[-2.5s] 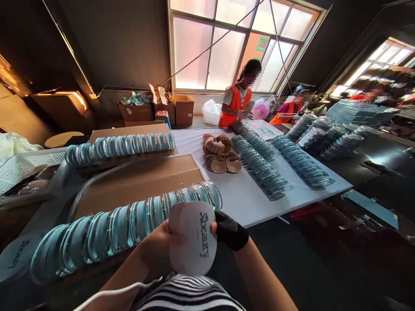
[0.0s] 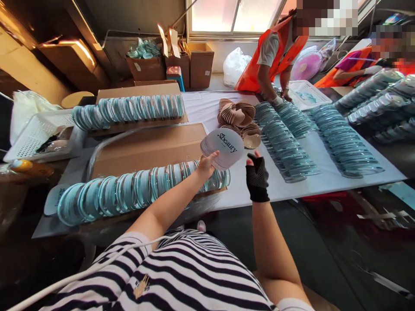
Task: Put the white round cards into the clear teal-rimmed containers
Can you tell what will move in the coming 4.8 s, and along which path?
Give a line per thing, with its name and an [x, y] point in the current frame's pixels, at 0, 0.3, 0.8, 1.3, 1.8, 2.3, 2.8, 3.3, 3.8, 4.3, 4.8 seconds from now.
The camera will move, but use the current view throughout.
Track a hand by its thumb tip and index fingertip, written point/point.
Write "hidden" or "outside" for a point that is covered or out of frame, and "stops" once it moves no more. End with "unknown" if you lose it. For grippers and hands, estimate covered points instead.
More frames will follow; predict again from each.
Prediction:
stack of white round cards: [222, 148] [210, 155] [205, 148] [205, 150] [201, 154] [190, 149] [193, 149] [194, 151] [181, 157] [170, 154] [170, 154]
white round card: hidden [221, 157] [215, 183] hidden hidden hidden hidden hidden hidden hidden hidden
white round card: hidden hidden hidden hidden [216, 156] [211, 200] hidden hidden hidden hidden hidden
white round card: hidden hidden hidden hidden hidden hidden hidden hidden [195, 156] [188, 199] hidden
left hand: [219, 152]/[217, 145] [216, 163]/[214, 159] [201, 150]/[200, 146] [203, 152]/[200, 145] [206, 161]/[203, 154] [188, 149]/[184, 142] [192, 151]/[190, 146] [194, 153]/[194, 149] [185, 163]/[183, 160] [169, 156]/[168, 150] [167, 155]/[169, 149]
right hand: [247, 161]/[249, 155] [227, 165]/[229, 157] [219, 196]/[221, 190] [209, 185]/[210, 185] [224, 161]/[230, 149] [219, 204]/[222, 202] [203, 187]/[206, 187] [197, 182]/[197, 187] [201, 165]/[202, 159] [192, 204]/[195, 201] [189, 191]/[191, 191]

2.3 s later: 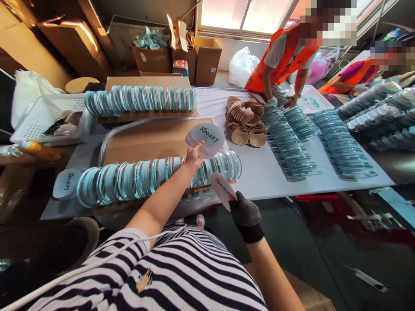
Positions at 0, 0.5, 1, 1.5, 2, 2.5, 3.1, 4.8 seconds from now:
stack of white round cards: [206, 140] [209, 140] [211, 142] [199, 147] [187, 143] [187, 143] [190, 144] [176, 142]
white round card: hidden hidden hidden [212, 146] [202, 188] hidden hidden hidden
left hand: [204, 140]/[200, 133] [208, 142]/[206, 137] [211, 144]/[209, 140] [203, 153]/[200, 149] [186, 145]/[184, 139] [186, 144]/[185, 138] [189, 148]/[188, 143] [173, 142]/[172, 141]
right hand: [232, 193]/[234, 192] [214, 177]/[216, 178] [210, 172]/[210, 177] [218, 155]/[218, 150] [206, 192]/[208, 190] [201, 181]/[202, 181] [208, 162]/[211, 157] [192, 160]/[196, 152]

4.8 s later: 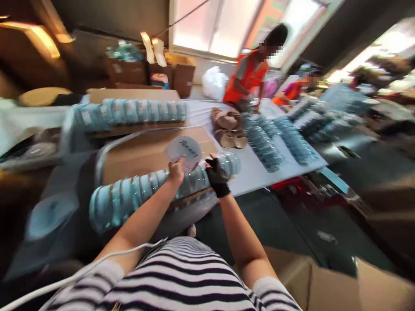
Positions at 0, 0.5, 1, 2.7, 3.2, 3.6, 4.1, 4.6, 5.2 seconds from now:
stack of white round cards: [184, 152] [182, 159] [179, 169] [168, 161] [151, 157] [146, 162] [146, 161] [150, 163] [140, 161]
white round card: hidden hidden hidden hidden [189, 170] [167, 192] hidden hidden hidden

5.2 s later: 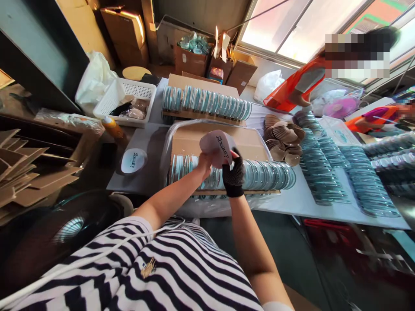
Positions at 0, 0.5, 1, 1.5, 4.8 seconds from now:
stack of white round cards: [213, 145] [207, 144] [201, 144] [204, 145] [154, 129]
white round card: [223, 149] [219, 194] hidden hidden hidden
left hand: [219, 149]/[217, 148] [207, 144]/[205, 142] [202, 143]/[200, 140] [204, 146]/[201, 145] [159, 132]/[155, 129]
right hand: [227, 157]/[231, 151] [224, 202]/[226, 200] [212, 184]/[213, 186] [206, 177]/[205, 185] [231, 165]/[239, 166]

